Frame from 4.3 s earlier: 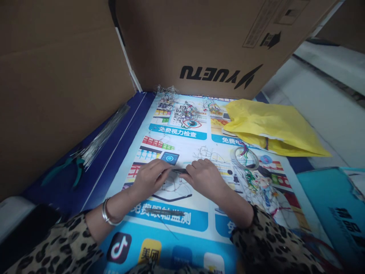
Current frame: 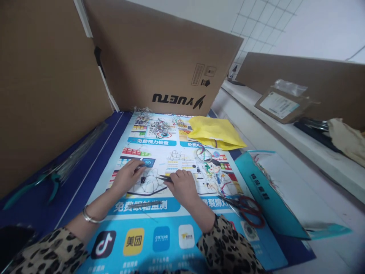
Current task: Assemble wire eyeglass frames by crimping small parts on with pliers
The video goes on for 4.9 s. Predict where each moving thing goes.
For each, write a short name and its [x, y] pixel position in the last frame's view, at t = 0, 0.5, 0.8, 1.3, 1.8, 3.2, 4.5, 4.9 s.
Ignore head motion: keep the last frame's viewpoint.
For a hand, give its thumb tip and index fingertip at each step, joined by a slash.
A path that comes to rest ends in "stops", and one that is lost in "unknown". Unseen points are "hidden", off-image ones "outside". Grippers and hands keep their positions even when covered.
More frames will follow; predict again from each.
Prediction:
dark needle-nose pliers: [167, 179] [170, 183] [170, 182] [173, 181] [169, 198] [172, 196] [171, 190] [172, 185]
left hand: [144, 168]/[144, 165] [144, 210]/[149, 212] [146, 210]/[149, 212] [146, 212]/[151, 212] [152, 206]/[153, 208] [149, 199]/[157, 198] [151, 194]/[157, 194] [156, 192]/[155, 193]
right hand: [165, 184]/[172, 180] [167, 187]/[173, 184] [168, 186]/[172, 184] [169, 184]/[171, 183] [165, 203]/[168, 205] [167, 205]/[168, 206] [167, 198]/[166, 197] [161, 198]/[163, 194]

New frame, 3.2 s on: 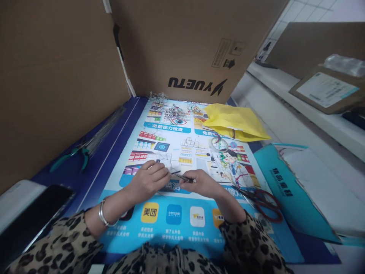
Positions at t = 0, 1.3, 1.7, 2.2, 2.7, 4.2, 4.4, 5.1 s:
dark needle-nose pliers: [186, 179] [186, 173] [187, 169] [189, 166] [181, 186] [183, 186] [184, 185] [186, 179]
thin silver wire piece: [172, 174] [173, 174] [173, 175] [174, 174] [162, 155] hidden hidden hidden
left hand: [164, 178]/[171, 178] [166, 174]/[171, 175] [171, 173]/[169, 174] [172, 174]/[169, 175] [162, 154]/[159, 156] [153, 190]/[153, 193] [153, 189]/[152, 193] [154, 193]/[152, 196]
right hand: [181, 186]/[182, 187] [181, 180]/[180, 179] [175, 179]/[177, 176] [175, 174]/[179, 174] [188, 187]/[188, 188] [191, 187]/[189, 186] [190, 187]/[189, 187] [186, 185]/[186, 183]

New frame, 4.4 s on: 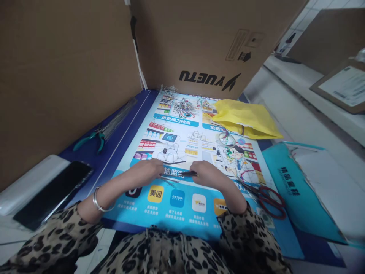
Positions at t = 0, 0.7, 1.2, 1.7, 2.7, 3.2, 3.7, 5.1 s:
dark needle-nose pliers: [189, 174] [191, 168] [194, 165] [195, 164] [196, 165] [195, 166] [199, 162] [191, 166]
left hand: [160, 174]/[158, 178] [161, 177]/[158, 180] [173, 171]/[176, 171] [173, 170]/[178, 169] [172, 169]/[175, 170] [176, 167]/[177, 167] [176, 165]/[176, 165] [179, 170]/[181, 169]
right hand: [194, 176]/[193, 176] [190, 173]/[190, 172] [192, 168]/[192, 169] [192, 167]/[193, 169] [192, 167]/[193, 169] [191, 171]/[193, 171] [193, 168]/[191, 165] [190, 170]/[190, 172]

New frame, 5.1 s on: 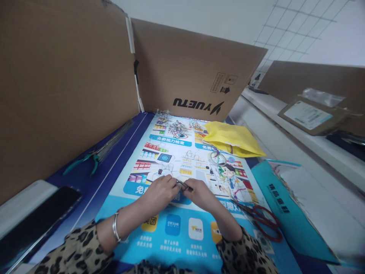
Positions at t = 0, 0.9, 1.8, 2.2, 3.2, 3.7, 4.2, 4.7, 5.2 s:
dark needle-nose pliers: [186, 186] [188, 178] [178, 194] [166, 210] [164, 213] [182, 195] [185, 189] [185, 186] [186, 181]
thin silver wire piece: [180, 185] [177, 184] [168, 158] [177, 152] hidden hidden hidden hidden hidden
thin silver wire piece: hidden hidden hidden hidden hidden [169, 184] [174, 182] [178, 180] [176, 183]
left hand: [174, 191]/[176, 191] [176, 181]/[176, 182] [167, 159]/[166, 160] [176, 154]/[175, 154] [162, 169]/[163, 172] [167, 183]/[168, 185] [170, 184]/[173, 187] [176, 187]/[176, 185] [170, 180]/[173, 183]
right hand: [185, 191]/[185, 193] [179, 188]/[180, 186] [170, 203]/[173, 198] [170, 214]/[172, 207] [172, 210]/[172, 209] [181, 199]/[180, 202] [182, 195]/[186, 199] [182, 195]/[182, 196] [180, 191]/[181, 191]

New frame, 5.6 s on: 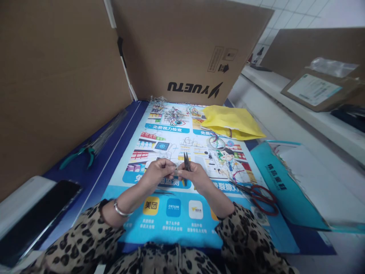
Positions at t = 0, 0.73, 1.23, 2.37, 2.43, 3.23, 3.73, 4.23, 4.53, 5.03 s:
dark needle-nose pliers: [186, 164] [186, 164] [188, 162] [191, 145] [188, 144] [185, 176] [188, 171] [186, 175] [186, 169] [184, 167]
thin silver wire piece: [176, 169] [176, 169] [177, 167] [186, 153] [185, 151] hidden hidden hidden hidden hidden
thin silver wire piece: hidden hidden hidden hidden hidden [168, 180] [175, 173] [174, 173] stops
left hand: [177, 168]/[173, 169] [177, 167]/[173, 170] [176, 165]/[172, 169] [166, 181]/[167, 181] [162, 186]/[164, 185] [161, 186]/[161, 187] [167, 177]/[175, 177] [165, 178]/[169, 180] [167, 175]/[170, 176] [173, 175]/[170, 176]
right hand: [178, 172]/[179, 171] [177, 171]/[178, 172] [181, 166]/[181, 169] [187, 151]/[189, 154] [186, 150]/[188, 153] [181, 180]/[180, 182] [184, 178]/[185, 182] [183, 183]/[184, 185] [181, 179]/[182, 180] [176, 175]/[179, 175]

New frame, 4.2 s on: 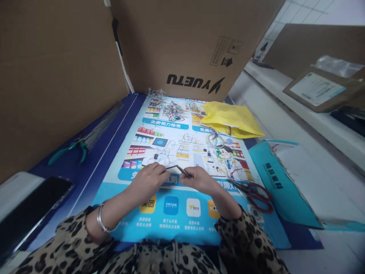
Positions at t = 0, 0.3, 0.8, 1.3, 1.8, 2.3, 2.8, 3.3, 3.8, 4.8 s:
dark needle-nose pliers: [185, 173] [185, 167] [183, 165] [184, 165] [184, 165] [187, 164] [181, 146] [177, 134] [180, 175] [186, 178]
thin silver wire piece: [173, 171] [173, 173] [172, 174] [172, 175] [172, 175] [176, 174] [174, 154] [174, 141] hidden hidden
left hand: [163, 176]/[167, 178] [165, 173]/[168, 174] [172, 173]/[168, 174] [172, 174]/[167, 176] [173, 175]/[168, 178] [173, 175]/[169, 179] [153, 189]/[156, 189] [151, 187]/[151, 187] [155, 187]/[158, 188] [167, 182]/[169, 183]
right hand: [181, 181]/[182, 184] [180, 177]/[180, 179] [175, 173]/[177, 173] [175, 170]/[177, 171] [175, 170]/[177, 171] [179, 170]/[181, 171] unknown

